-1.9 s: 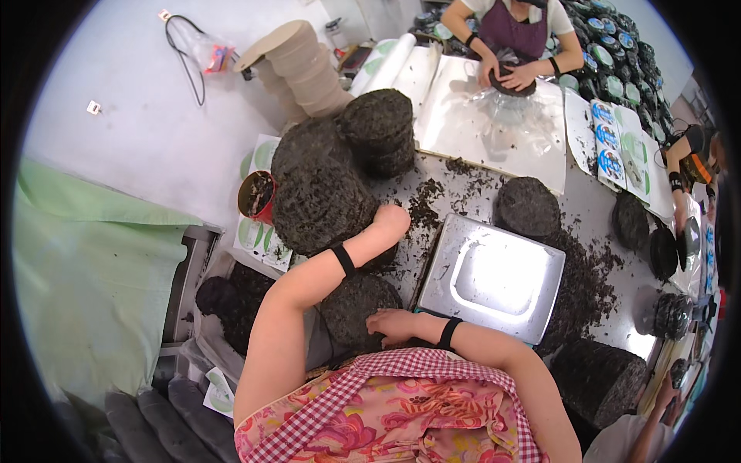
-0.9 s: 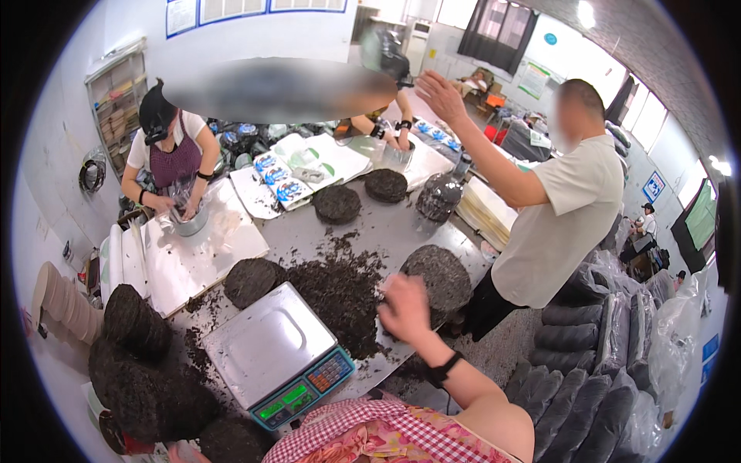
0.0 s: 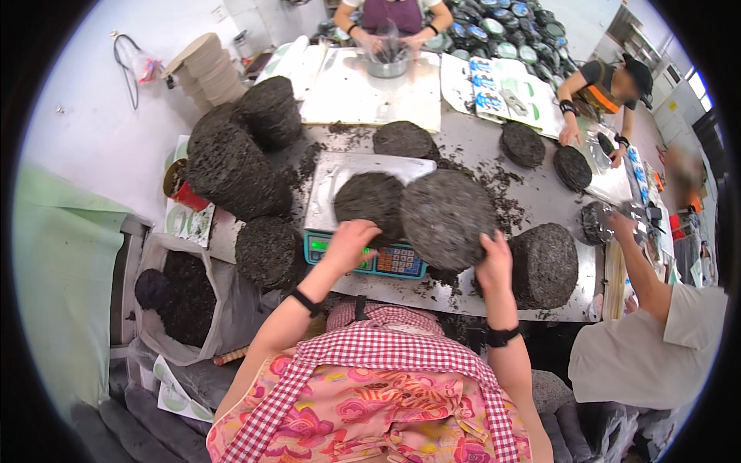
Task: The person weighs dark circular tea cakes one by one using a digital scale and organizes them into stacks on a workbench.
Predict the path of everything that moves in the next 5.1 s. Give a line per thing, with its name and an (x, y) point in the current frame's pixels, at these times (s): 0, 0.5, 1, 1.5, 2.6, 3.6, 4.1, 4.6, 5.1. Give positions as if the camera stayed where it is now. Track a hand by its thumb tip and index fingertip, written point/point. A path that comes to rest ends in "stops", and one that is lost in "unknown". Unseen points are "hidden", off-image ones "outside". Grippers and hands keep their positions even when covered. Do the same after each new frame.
dark round tea cake: (447, 219) (377, 201) (377, 201) hidden hidden hidden hidden hidden hidden
dark round tea cake: (269, 251) (277, 251) (266, 234) hidden hidden hidden hidden hidden hidden
dark round tea cake: (551, 265) (563, 271) (485, 229) (385, 199) (385, 199) (462, 150) (520, 149) (525, 153) (525, 153)
left hand: (373, 249)/(378, 233) (269, 259)/(247, 253) (248, 235)/(237, 229) (297, 238)/(296, 225) (363, 235)/(360, 204) (399, 174)/(403, 147) (338, 208)/(335, 188) (400, 207)/(404, 184) (249, 254)/(233, 251)
right hand: (484, 235)/(485, 223) (570, 283)/(582, 284) (518, 234)/(526, 224) (563, 267)/(585, 268) (444, 251)/(450, 212) (478, 177)/(476, 178) (504, 169)/(510, 179) (451, 217)/(460, 203) (556, 284)/(570, 283)

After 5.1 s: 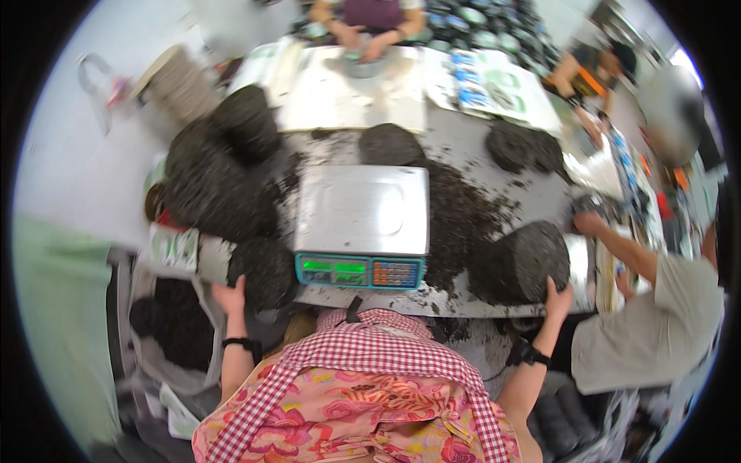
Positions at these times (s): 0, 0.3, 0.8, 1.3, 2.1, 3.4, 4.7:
dark round tea cake: (541, 262) (549, 256) (399, 225) (350, 212) hidden hidden hidden
dark round tea cake: (262, 272) (264, 271) (267, 268) (263, 235) hidden hidden hidden
dark round tea cake: hidden hidden (543, 262) (543, 261) (354, 201) (365, 203) (368, 213)
left hand: (240, 277)/(223, 275) (254, 283)/(236, 280) (252, 281)/(230, 273) (259, 259)/(256, 246) (245, 277)/(226, 277) (340, 204)/(320, 176) (345, 218)/(315, 202)
right hand: (550, 280)/(564, 278) (559, 273)/(567, 272) (434, 228)/(442, 215) (549, 275)/(566, 279) (434, 228)/(444, 208) (555, 282)/(574, 275) (435, 165)/(437, 161)

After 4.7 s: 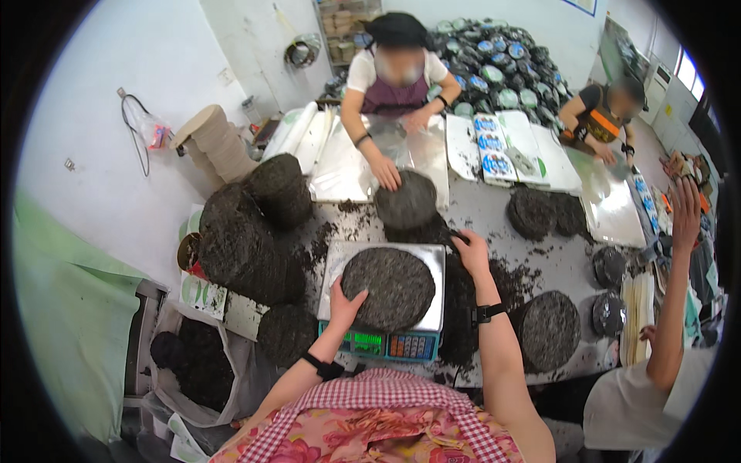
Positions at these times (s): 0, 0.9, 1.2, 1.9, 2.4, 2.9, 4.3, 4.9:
dark round tea cake: (388, 288) (346, 202) (346, 224) stops
dark round tea cake: (286, 333) hidden hidden (289, 336) (286, 331) (399, 284) hidden hidden
dark round tea cake: (550, 330) (550, 330) (550, 330) (560, 316) (397, 288) hidden hidden hidden
dark round tea cake: hidden hidden hidden hidden (543, 332) (557, 329) (397, 287) (397, 287)
left hand: (366, 292)/(339, 274) (327, 214)/(318, 204) (328, 229)/(324, 224) (274, 333)/(251, 321) (273, 333)/(256, 328) (317, 328)/(305, 311) (296, 290)/(291, 279) (337, 298)/(321, 274)
right hand: (452, 242)/(455, 239) (377, 257)/(390, 234) (436, 293)/(448, 272) (575, 326)/(587, 320) (512, 313)/(533, 295) (575, 337)/(589, 334) (560, 346)/(580, 345) (463, 276)/(480, 257)

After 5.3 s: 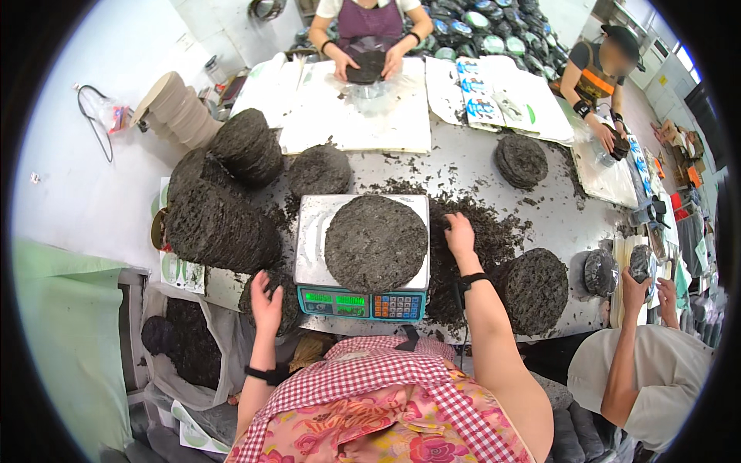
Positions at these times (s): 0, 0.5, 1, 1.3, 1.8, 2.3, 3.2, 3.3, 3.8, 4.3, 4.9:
dark round tea cake: (376, 243) (379, 240) (473, 164) (493, 162) (504, 152) stops
dark round tea cake: (270, 301) (270, 301) (270, 301) (270, 301) (270, 301) (270, 301) (267, 298) (268, 299) (380, 243) hidden hidden
dark round tea cake: (536, 291) (536, 291) (536, 291) (536, 291) (536, 291) (536, 291) (536, 291) (536, 291) (527, 293) (396, 242) (385, 242)
dark round tea cake: hidden hidden hidden hidden hidden hidden hidden hidden (267, 305) (279, 294) (262, 294)
dark round tea cake: hidden hidden hidden hidden hidden hidden hidden hidden hidden (534, 308) (529, 293)
left hand: (279, 288)/(263, 270) (343, 232)/(336, 216) (380, 183)/(374, 161) (344, 192)/(345, 177) (373, 207)/(383, 188) (240, 314)/(233, 309) (254, 305)/(244, 305) (263, 306)/(253, 305) (367, 285)/(367, 272) (272, 300)/(251, 295) (249, 285)/(239, 275)
right hand: (446, 231)/(447, 216) (411, 246)/(422, 217) (485, 195)/(480, 193) (498, 183)/(497, 187) (439, 219)/(441, 217) (415, 206)/(395, 201) (440, 241)/(452, 223) (483, 255)/(500, 235) (544, 302)/(566, 303) (439, 259)/(451, 245) (542, 305)/(564, 305)

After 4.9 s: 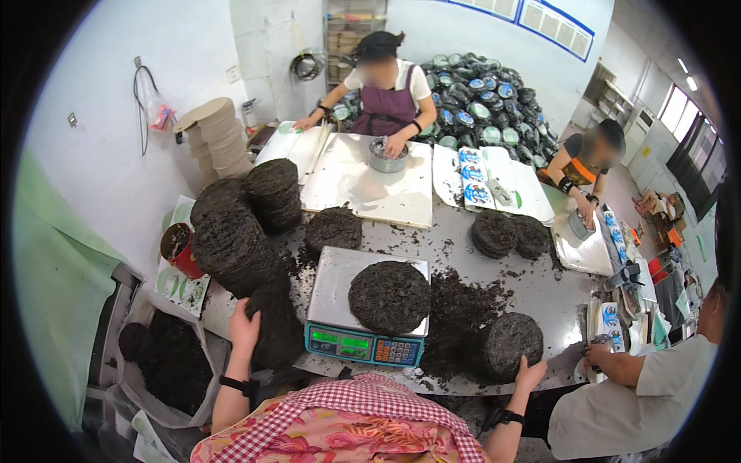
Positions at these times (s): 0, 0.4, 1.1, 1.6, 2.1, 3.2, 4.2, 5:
dark round tea cake: (273, 324) (385, 293) hidden hidden hidden hidden hidden hidden
dark round tea cake: (513, 346) (442, 308) (390, 295) (374, 295) (364, 297) (403, 244) (389, 236) (389, 236)
dark round tea cake: hidden (275, 335) (275, 335) (275, 335) (275, 335) (279, 333) (347, 295) hidden
dark round tea cake: hidden (512, 341) (512, 341) (512, 341) (512, 341) (512, 341) (504, 345) (388, 300)
left hand: (259, 315)/(251, 303) (379, 330)/(383, 322) (309, 280)/(305, 267) (348, 294)/(337, 275) (337, 298)/(325, 281) (269, 319)/(263, 309) (332, 329)/(333, 322) (259, 342)/(244, 339)
right hand: (525, 358)/(545, 358) (474, 316)/(475, 310) (494, 333)/(513, 320) (431, 310)/(443, 289) (439, 297)/(442, 284) (419, 245)/(425, 245) (511, 355)/(536, 356) (517, 343)/(536, 348)

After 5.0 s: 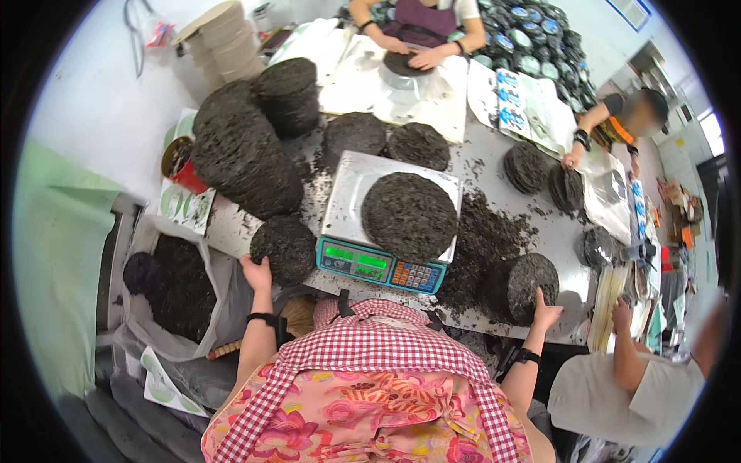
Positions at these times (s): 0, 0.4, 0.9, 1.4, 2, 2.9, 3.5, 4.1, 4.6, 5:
dark round tea cake: (284, 250) (410, 214) hidden hidden hidden hidden hidden hidden hidden hidden
dark round tea cake: (533, 288) (534, 278) (407, 213) (407, 213) (407, 213) (473, 176) (523, 165) (538, 163) stops
dark round tea cake: hidden (283, 249) (283, 249) (283, 249) (283, 249) (283, 249) (279, 250) (276, 251) (363, 203) (394, 209)
left hand: (267, 257)/(251, 254) (377, 252)/(384, 247) (274, 251)/(255, 246) (279, 260)/(254, 259) (332, 236)/(321, 216) (438, 170)/(426, 156) (270, 216)/(262, 202) (268, 256)/(244, 256) (347, 243)/(355, 235) (274, 252)/(255, 248)
right hand: (535, 289)/(551, 298) (554, 287)/(562, 289) (504, 278)/(528, 267) (461, 252)/(481, 230) (483, 225)/(495, 224) (490, 201)/(491, 199) (522, 184)/(518, 186) (430, 258)/(433, 240) (533, 301)/(550, 305) (552, 287)/(555, 281)

